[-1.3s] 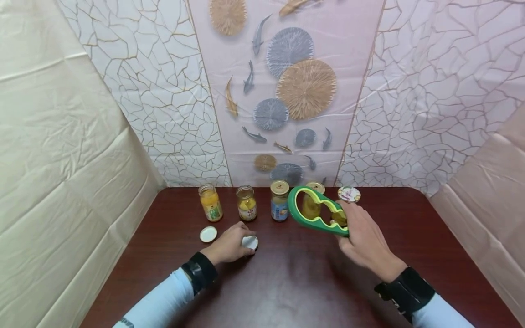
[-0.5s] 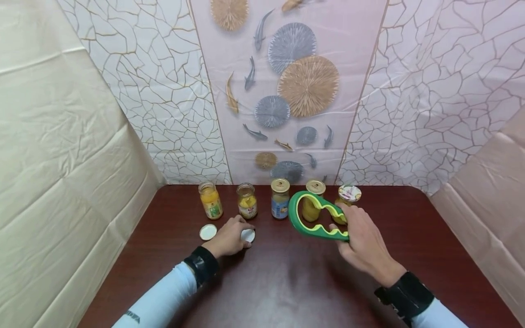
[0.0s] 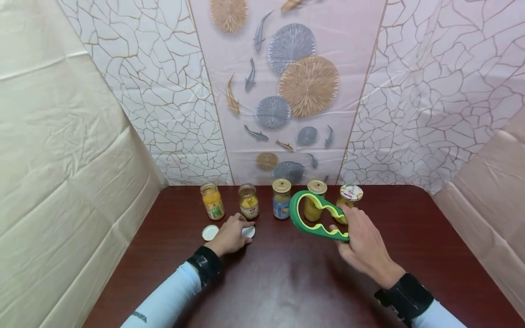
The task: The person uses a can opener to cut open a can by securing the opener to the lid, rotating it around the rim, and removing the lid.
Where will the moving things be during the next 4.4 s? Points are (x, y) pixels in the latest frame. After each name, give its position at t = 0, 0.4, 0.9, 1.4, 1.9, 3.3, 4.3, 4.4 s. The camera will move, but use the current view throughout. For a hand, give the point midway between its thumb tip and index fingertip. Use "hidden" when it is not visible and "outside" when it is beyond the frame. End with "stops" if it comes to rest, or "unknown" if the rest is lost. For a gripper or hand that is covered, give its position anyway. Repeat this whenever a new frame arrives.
green jar opener: (322, 217) (323, 217) (324, 216) (322, 216) (323, 216) (317, 215) (301, 222) (299, 223)
glass jar with blue label: (281, 202) (281, 202) (281, 202) (281, 202) (281, 202) (282, 220) (293, 239) (293, 240)
small gold jar lid with white inside: (281, 185) (281, 185) (281, 185) (281, 185) (281, 185) (282, 205) (301, 223) (302, 224)
left hand: (259, 230) (259, 230) (266, 240) (271, 244) (281, 221) (296, 212) (309, 233) (309, 233)
right hand: (341, 218) (344, 220) (345, 221) (343, 220) (343, 220) (339, 219) (325, 224) (325, 225)

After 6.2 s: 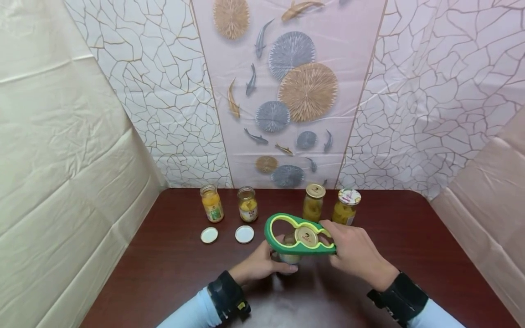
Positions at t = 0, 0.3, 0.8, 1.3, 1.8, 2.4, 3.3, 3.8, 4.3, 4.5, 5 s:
green jar opener: (301, 235) (312, 230) (315, 231) (314, 236) (311, 235) (309, 237) (309, 237) (308, 238) (303, 242) (300, 245) (298, 247)
glass jar with blue label: (290, 254) (280, 251) (280, 240) (283, 223) (284, 213) (283, 203) stops
small gold jar lid with white inside: (306, 237) (317, 232) (319, 233) (319, 239) (316, 237) (313, 239) (313, 240) (313, 241) (308, 243) (305, 247) (303, 249)
left hand: (303, 252) (294, 250) (294, 238) (297, 225) (294, 213) (294, 201) (286, 207) (278, 230) (292, 243) (300, 243) (304, 245)
right hand: (327, 235) (337, 236) (341, 237) (339, 243) (338, 241) (335, 242) (334, 242) (334, 243) (328, 246) (326, 248) (321, 249)

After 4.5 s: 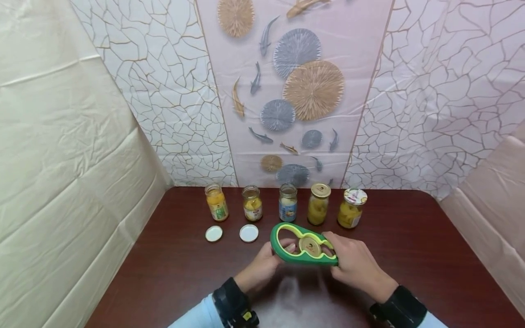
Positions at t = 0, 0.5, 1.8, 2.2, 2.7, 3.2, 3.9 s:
green jar opener: (305, 245) (302, 247) (320, 239) stops
small gold jar lid with white inside: (309, 247) (308, 249) (295, 256) (291, 251) (285, 253) (286, 258) (288, 242)
left hand: (305, 243) (309, 246) (302, 246) (300, 246) (297, 255) (297, 261) (297, 244)
right hand: (331, 248) (326, 249) (340, 241) stops

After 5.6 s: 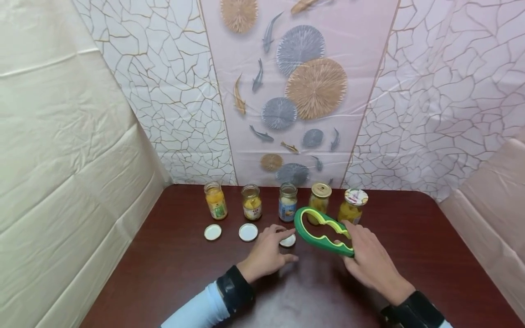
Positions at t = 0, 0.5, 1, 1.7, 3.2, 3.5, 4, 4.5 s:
green jar opener: (325, 231) (337, 222) (339, 223) (341, 221) (345, 220) (343, 220) (331, 222) (315, 228)
glass jar of green olives: (318, 204) (318, 204) (318, 204) (318, 207) (311, 244) (304, 247) stops
gold jar lid: (322, 190) (322, 190) (322, 190) (321, 190) (316, 230) (309, 233) (307, 229) (314, 229)
left hand: (302, 243) (302, 248) (312, 239) (320, 205) (325, 244) (319, 246) (317, 241) (317, 239)
right hand: (349, 235) (360, 227) (363, 227) (363, 226) (363, 226) (361, 226) (354, 225) (343, 228)

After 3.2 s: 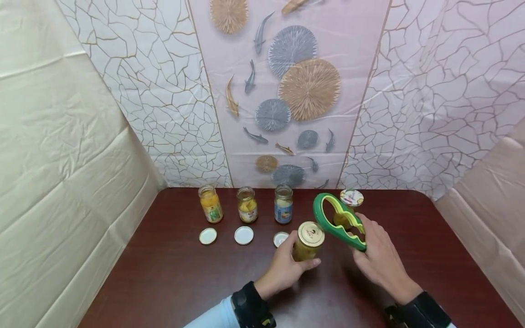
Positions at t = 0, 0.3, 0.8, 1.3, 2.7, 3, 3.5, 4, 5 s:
green jar opener: (340, 221) (339, 221) (326, 224) (310, 230) (307, 241) (307, 244) (309, 244) (310, 243) (337, 231)
glass jar of green olives: (306, 248) (299, 251) (298, 246) (300, 247) (300, 260) (301, 263) (298, 259) (299, 258) (289, 242)
gold jar lid: (311, 233) (304, 236) (302, 232) (309, 231) (313, 244) (313, 247) (316, 247) (317, 245) (343, 234)
left hand: (320, 246) (314, 249) (312, 243) (313, 241) (314, 256) (315, 263) (314, 260) (314, 260) (303, 241)
right hand: (359, 227) (356, 227) (350, 227) (339, 230) (333, 241) (333, 244) (333, 242) (336, 243) (362, 240)

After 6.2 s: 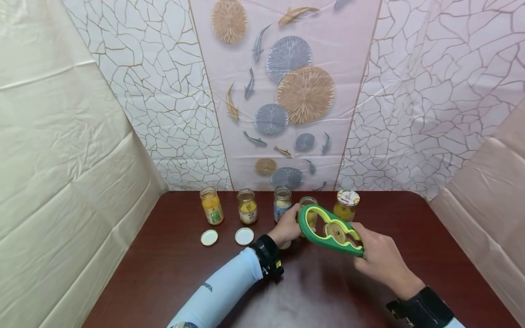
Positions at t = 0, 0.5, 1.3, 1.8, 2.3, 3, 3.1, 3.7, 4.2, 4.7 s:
green jar opener: (331, 231) (325, 231) (322, 234) (322, 229) (317, 229) (316, 234) (315, 235) (310, 241) (310, 239) (329, 230)
gold jar lid: (336, 233) (329, 234) (325, 236) (325, 232) (321, 233) (321, 237) (319, 238) (315, 243) (315, 241) (302, 246)
left hand: (314, 222) (320, 216) (318, 215) (318, 227) (310, 239) (316, 240) (317, 240) (319, 239) (321, 234) (309, 239)
right hand: (355, 238) (347, 239) (344, 240) (344, 236) (341, 236) (340, 241) (338, 243) (333, 248) (334, 245) (344, 235)

